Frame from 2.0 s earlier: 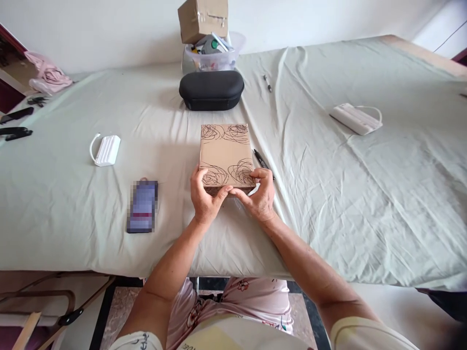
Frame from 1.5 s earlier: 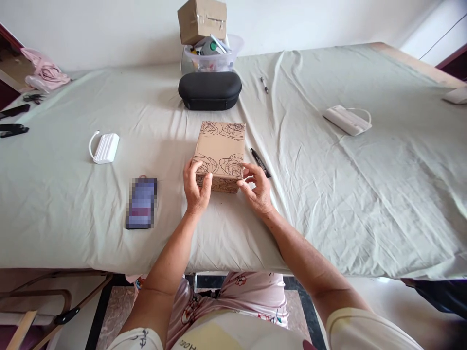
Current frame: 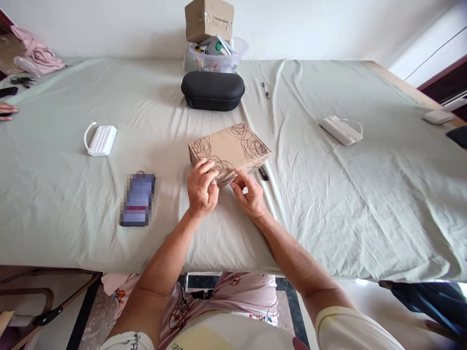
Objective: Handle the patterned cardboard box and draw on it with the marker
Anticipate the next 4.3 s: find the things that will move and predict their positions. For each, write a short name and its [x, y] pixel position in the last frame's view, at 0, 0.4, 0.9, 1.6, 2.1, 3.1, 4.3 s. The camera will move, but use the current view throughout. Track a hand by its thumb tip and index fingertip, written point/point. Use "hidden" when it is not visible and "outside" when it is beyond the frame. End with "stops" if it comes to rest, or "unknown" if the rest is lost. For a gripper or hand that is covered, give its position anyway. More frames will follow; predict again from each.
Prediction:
patterned cardboard box: [228, 153] [232, 155] [226, 154] [227, 152] [234, 158] [223, 151] [218, 147]
left hand: [212, 180]/[219, 174] [215, 178]/[218, 175] [205, 170]/[193, 158] [206, 173]/[194, 159] [197, 172]/[192, 162] [231, 187]/[237, 173] [214, 183]/[219, 172]
right hand: [232, 184]/[231, 167] [228, 188]/[225, 169] [261, 163]/[257, 168] [249, 175]/[250, 174] [273, 172]/[277, 166] [243, 185]/[241, 180] [254, 169]/[252, 164]

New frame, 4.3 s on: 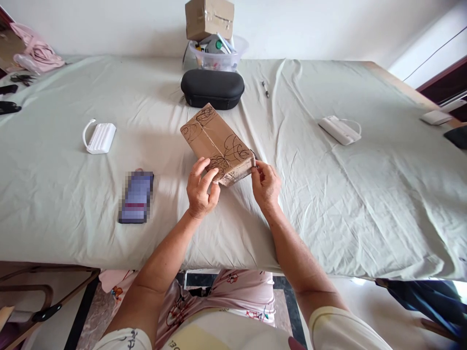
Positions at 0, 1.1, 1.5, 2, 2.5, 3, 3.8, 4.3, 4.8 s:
patterned cardboard box: [217, 145] [227, 149] [231, 149] [236, 148] [232, 154] [229, 150] [227, 149] [227, 146] [226, 159]
left hand: [212, 180]/[218, 170] [198, 171]/[194, 158] [218, 183]/[203, 158] [217, 180]/[218, 169] [203, 175]/[205, 164] [206, 170]/[195, 156] [198, 177]/[192, 167] [201, 168]/[189, 159] [198, 167]/[188, 160]
right hand: [253, 167]/[251, 162] [220, 194]/[217, 193] [240, 182]/[234, 172] [224, 189]/[217, 171] [261, 166]/[277, 146] [247, 173]/[251, 162] [248, 176]/[247, 175] [253, 170]/[253, 168] [261, 168]/[260, 165]

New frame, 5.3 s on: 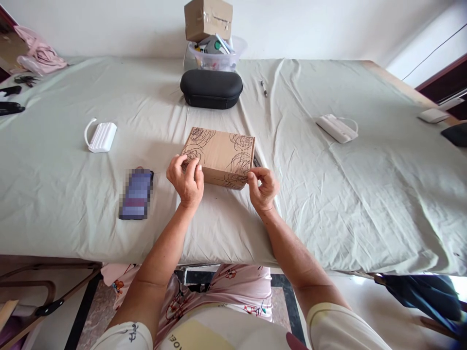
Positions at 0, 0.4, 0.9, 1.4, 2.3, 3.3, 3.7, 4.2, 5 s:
left hand: [197, 165]/[197, 160] [213, 176]/[216, 167] [223, 183]/[220, 172] [210, 176]/[213, 170] [198, 169]/[205, 164] [224, 184]/[218, 175] [206, 179]/[211, 177] [199, 167]/[197, 162] [224, 182]/[218, 166]
right hand: [251, 170]/[248, 173] [228, 187]/[221, 183] [237, 176]/[232, 173] [257, 164]/[253, 163] [234, 181]/[231, 179] [241, 172]/[235, 170] [257, 162]/[254, 161] [260, 160]/[258, 159] [226, 183]/[223, 182]

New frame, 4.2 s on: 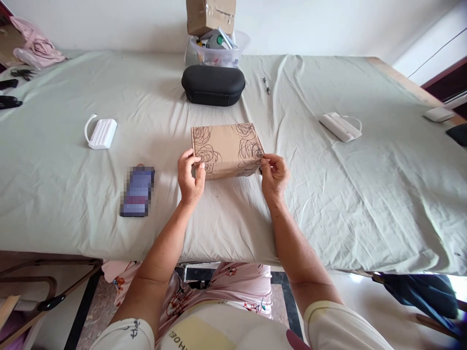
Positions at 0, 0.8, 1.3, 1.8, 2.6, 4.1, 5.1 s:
patterned cardboard box: [227, 151] [220, 149] [220, 150] [221, 144] [226, 140] [232, 143] [232, 144]
left hand: [201, 165]/[199, 160] [226, 180]/[220, 164] [229, 182]/[219, 166] [218, 172]/[209, 154] [201, 170]/[200, 160] [212, 172]/[222, 156] [214, 171]/[217, 154]
right hand: [263, 158]/[260, 157] [228, 182]/[224, 180] [257, 158]/[256, 153] [248, 161]/[249, 162] [240, 175]/[239, 175] [248, 170]/[239, 160] [250, 171]/[240, 160]

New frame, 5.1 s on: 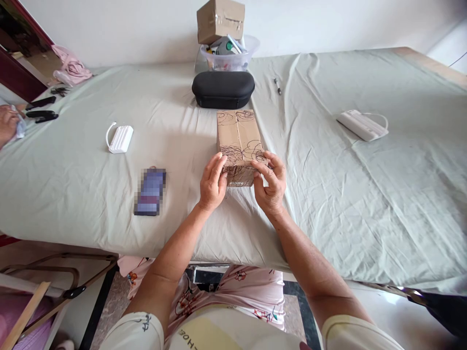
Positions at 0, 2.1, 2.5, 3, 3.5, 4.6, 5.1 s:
left hand: [222, 173]/[225, 156] [223, 182]/[222, 187] [225, 183]/[222, 188] [227, 172]/[216, 148] [227, 166]/[221, 149] [235, 179]/[219, 153] [230, 183]/[218, 167]
right hand: [259, 173]/[248, 162] [260, 173]/[256, 164] [260, 174]/[258, 165] [260, 175]/[258, 165] [257, 172]/[257, 165] [269, 167]/[268, 160] [252, 178]/[252, 177]

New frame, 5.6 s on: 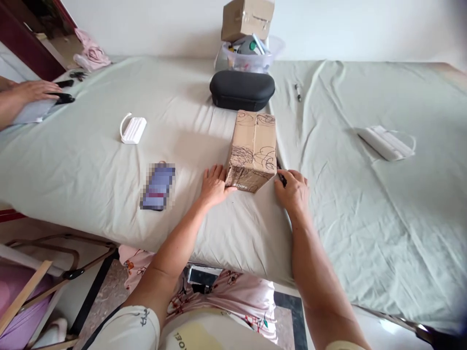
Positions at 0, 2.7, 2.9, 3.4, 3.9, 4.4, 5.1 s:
patterned cardboard box: [252, 151] [236, 134] [245, 152] [252, 157] [250, 152] [251, 150] [257, 149]
black marker: [282, 178] [282, 178] [282, 178] [280, 171] [303, 177] [264, 217] [256, 203]
left hand: [234, 187]/[227, 170] [216, 161]/[216, 148] [211, 163]/[219, 162] [237, 192]/[226, 155] [239, 179]/[232, 157] [245, 185]/[229, 155] [244, 186]/[229, 156]

